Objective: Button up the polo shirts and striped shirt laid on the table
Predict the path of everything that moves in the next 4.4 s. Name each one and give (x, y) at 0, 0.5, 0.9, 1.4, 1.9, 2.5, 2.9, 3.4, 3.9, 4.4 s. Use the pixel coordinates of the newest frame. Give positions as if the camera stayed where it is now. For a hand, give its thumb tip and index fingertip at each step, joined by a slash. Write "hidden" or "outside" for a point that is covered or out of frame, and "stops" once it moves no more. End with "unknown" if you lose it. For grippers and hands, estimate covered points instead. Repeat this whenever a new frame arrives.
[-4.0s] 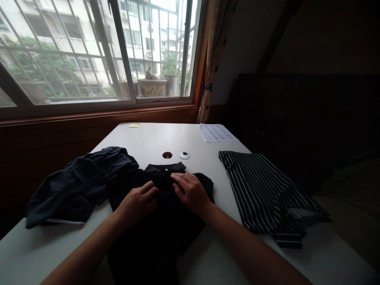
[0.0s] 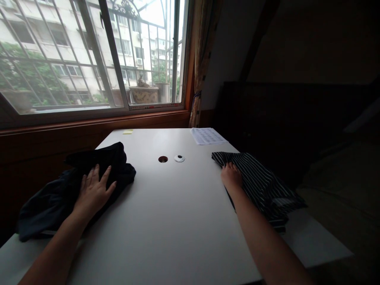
black and white striped shirt: (257, 187) (256, 186) (257, 186) (261, 185) (242, 182) (162, 214) (166, 213) (190, 209) (189, 208) (184, 223)
right hand: (225, 168)/(226, 165) (224, 167)/(225, 165) (229, 165)/(229, 164) (243, 162)/(240, 162) (213, 165)/(211, 162) (169, 204)/(162, 205) (189, 185)/(189, 175) (205, 168)/(201, 167) (198, 171)/(198, 169) (179, 203)/(171, 202)

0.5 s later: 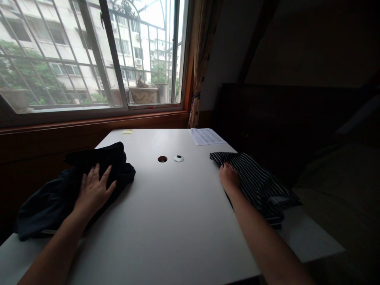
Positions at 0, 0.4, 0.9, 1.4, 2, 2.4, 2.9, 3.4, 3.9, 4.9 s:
black and white striped shirt: (254, 185) (255, 185) (258, 184) (240, 181) (164, 211) (167, 210) (190, 206) (190, 204) (185, 219) (172, 177)
right hand: (223, 167)/(224, 165) (228, 164)/(228, 164) (241, 162)/(238, 161) (212, 164)/(210, 162) (170, 203)/(162, 204) (188, 185)/(189, 175) (204, 167)/(201, 167) (198, 170)/(198, 168) (179, 201)/(171, 201) (215, 157)/(213, 159)

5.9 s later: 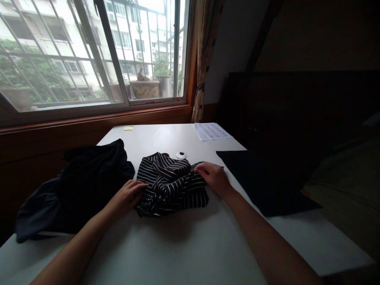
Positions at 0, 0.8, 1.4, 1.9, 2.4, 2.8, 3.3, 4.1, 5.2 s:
black and white striped shirt: (171, 187) (178, 197) (189, 189) (190, 189) (184, 190) (185, 191) (179, 226) (182, 222) (180, 222)
left hand: (142, 192)/(149, 186) (149, 198)/(155, 194) (150, 199)/(156, 183) (130, 183)/(136, 182) (142, 187)/(147, 181) (153, 199)/(160, 196) (138, 198)/(141, 206) (151, 206)/(156, 203) (153, 199)/(155, 199)
right hand: (198, 170)/(197, 170) (204, 169)/(204, 175) (229, 152)/(224, 151) unknown

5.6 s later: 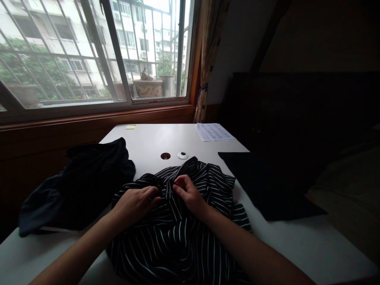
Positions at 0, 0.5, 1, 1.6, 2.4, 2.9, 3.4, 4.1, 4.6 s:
left hand: (160, 200)/(160, 195) (174, 195)/(171, 196) (171, 196)/(167, 202) (167, 194)/(164, 199) (161, 187)/(160, 191) (162, 186)/(162, 188) (160, 185)/(157, 191) (123, 172)/(113, 166) (165, 203)/(174, 200)
right hand: (174, 187)/(176, 183) (176, 189)/(177, 184) (176, 192)/(175, 188) (173, 194)/(173, 195) (180, 184)/(180, 184) (176, 188)/(178, 189) (177, 187)/(175, 190) (206, 167)/(206, 167) (194, 186)/(191, 177)

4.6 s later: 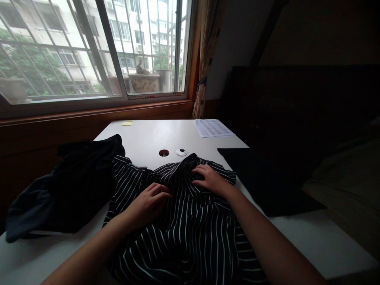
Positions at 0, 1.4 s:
left hand: (164, 202)/(174, 198) (165, 190)/(165, 195)
right hand: (194, 183)/(191, 174) (175, 196)/(169, 191)

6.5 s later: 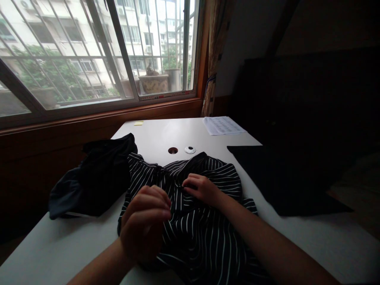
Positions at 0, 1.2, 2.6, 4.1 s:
left hand: (166, 218)/(169, 217) (175, 183)/(176, 186) (175, 186)/(174, 190) (170, 185)/(176, 181)
right hand: (184, 189)/(183, 188) (189, 182)/(185, 181) (184, 191)/(181, 196) (253, 149)/(263, 145)

